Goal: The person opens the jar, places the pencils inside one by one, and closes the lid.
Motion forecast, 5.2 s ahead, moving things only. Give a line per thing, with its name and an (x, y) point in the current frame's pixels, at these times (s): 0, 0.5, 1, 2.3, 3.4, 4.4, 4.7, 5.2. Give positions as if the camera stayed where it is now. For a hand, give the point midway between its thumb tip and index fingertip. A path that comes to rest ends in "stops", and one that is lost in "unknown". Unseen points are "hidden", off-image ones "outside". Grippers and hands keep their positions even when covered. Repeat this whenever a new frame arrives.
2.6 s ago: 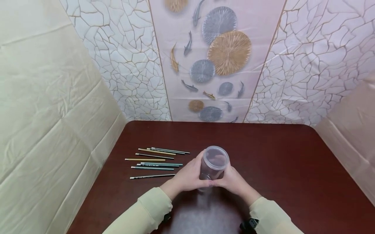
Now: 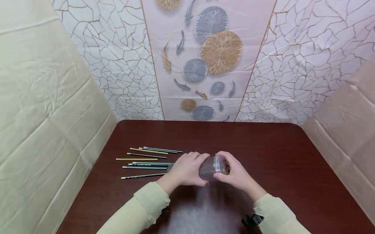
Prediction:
clear round jar lid: (220, 167) (220, 170) (219, 172) (219, 165) (218, 162) stops
left hand: (211, 168) (212, 172) (212, 173) (212, 169) (211, 162) (213, 161) (213, 162) (215, 166)
right hand: (218, 164) (217, 168) (215, 170) (217, 162) (220, 156) (226, 153) (222, 156) (226, 155)

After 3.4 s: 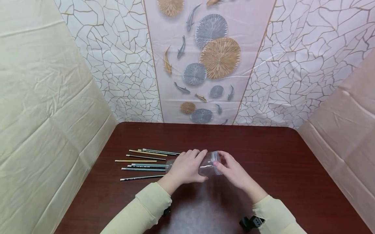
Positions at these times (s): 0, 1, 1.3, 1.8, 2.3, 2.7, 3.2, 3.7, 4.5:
clear plastic jar: (193, 166) (194, 166) (193, 166) (198, 175) (195, 166) (199, 171) (201, 173) (207, 171) (207, 172)
clear round jar lid: (217, 163) (217, 160) (217, 162) (219, 162) (219, 161) (224, 163) (227, 161) (229, 159) (224, 158)
right hand: (219, 157) (225, 154) (221, 157) (225, 156) (224, 153) (223, 158) (227, 159) (229, 156) (225, 155)

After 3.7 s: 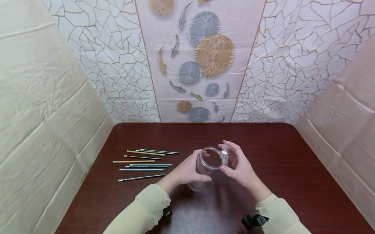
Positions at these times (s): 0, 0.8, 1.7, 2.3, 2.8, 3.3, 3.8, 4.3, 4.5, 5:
clear round jar lid: (224, 157) (219, 155) (229, 157) (230, 167) (229, 173) (229, 176) stops
right hand: (225, 153) (221, 153) (230, 155) (230, 164) (231, 171) (230, 175) (229, 176) (230, 173) (231, 168) (223, 160)

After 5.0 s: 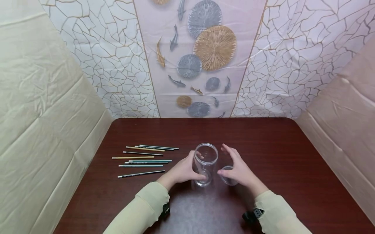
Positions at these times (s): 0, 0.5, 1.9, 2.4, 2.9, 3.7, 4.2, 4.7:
left hand: (207, 165) (207, 165) (186, 163) (166, 166) (164, 171) stops
right hand: (224, 157) (214, 156) (206, 160) stops

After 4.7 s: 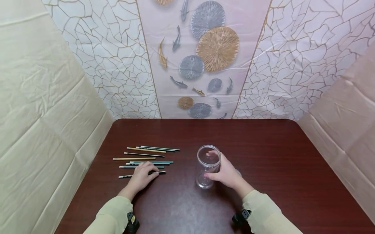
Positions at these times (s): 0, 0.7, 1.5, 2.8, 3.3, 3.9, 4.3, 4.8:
black pencil: (142, 174) (145, 172) (163, 148) (181, 134) (190, 142) (195, 150) (198, 153) (198, 154)
left hand: (163, 173) (164, 166) (164, 139) (171, 122) (182, 133) (188, 140) (191, 142) (191, 145)

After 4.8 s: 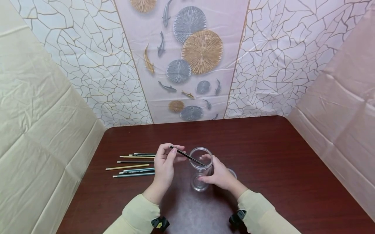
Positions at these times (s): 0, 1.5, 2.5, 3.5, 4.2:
black pencil: (189, 157) (198, 167) stops
left hand: (180, 148) (189, 152) (173, 149) (157, 163) (155, 169)

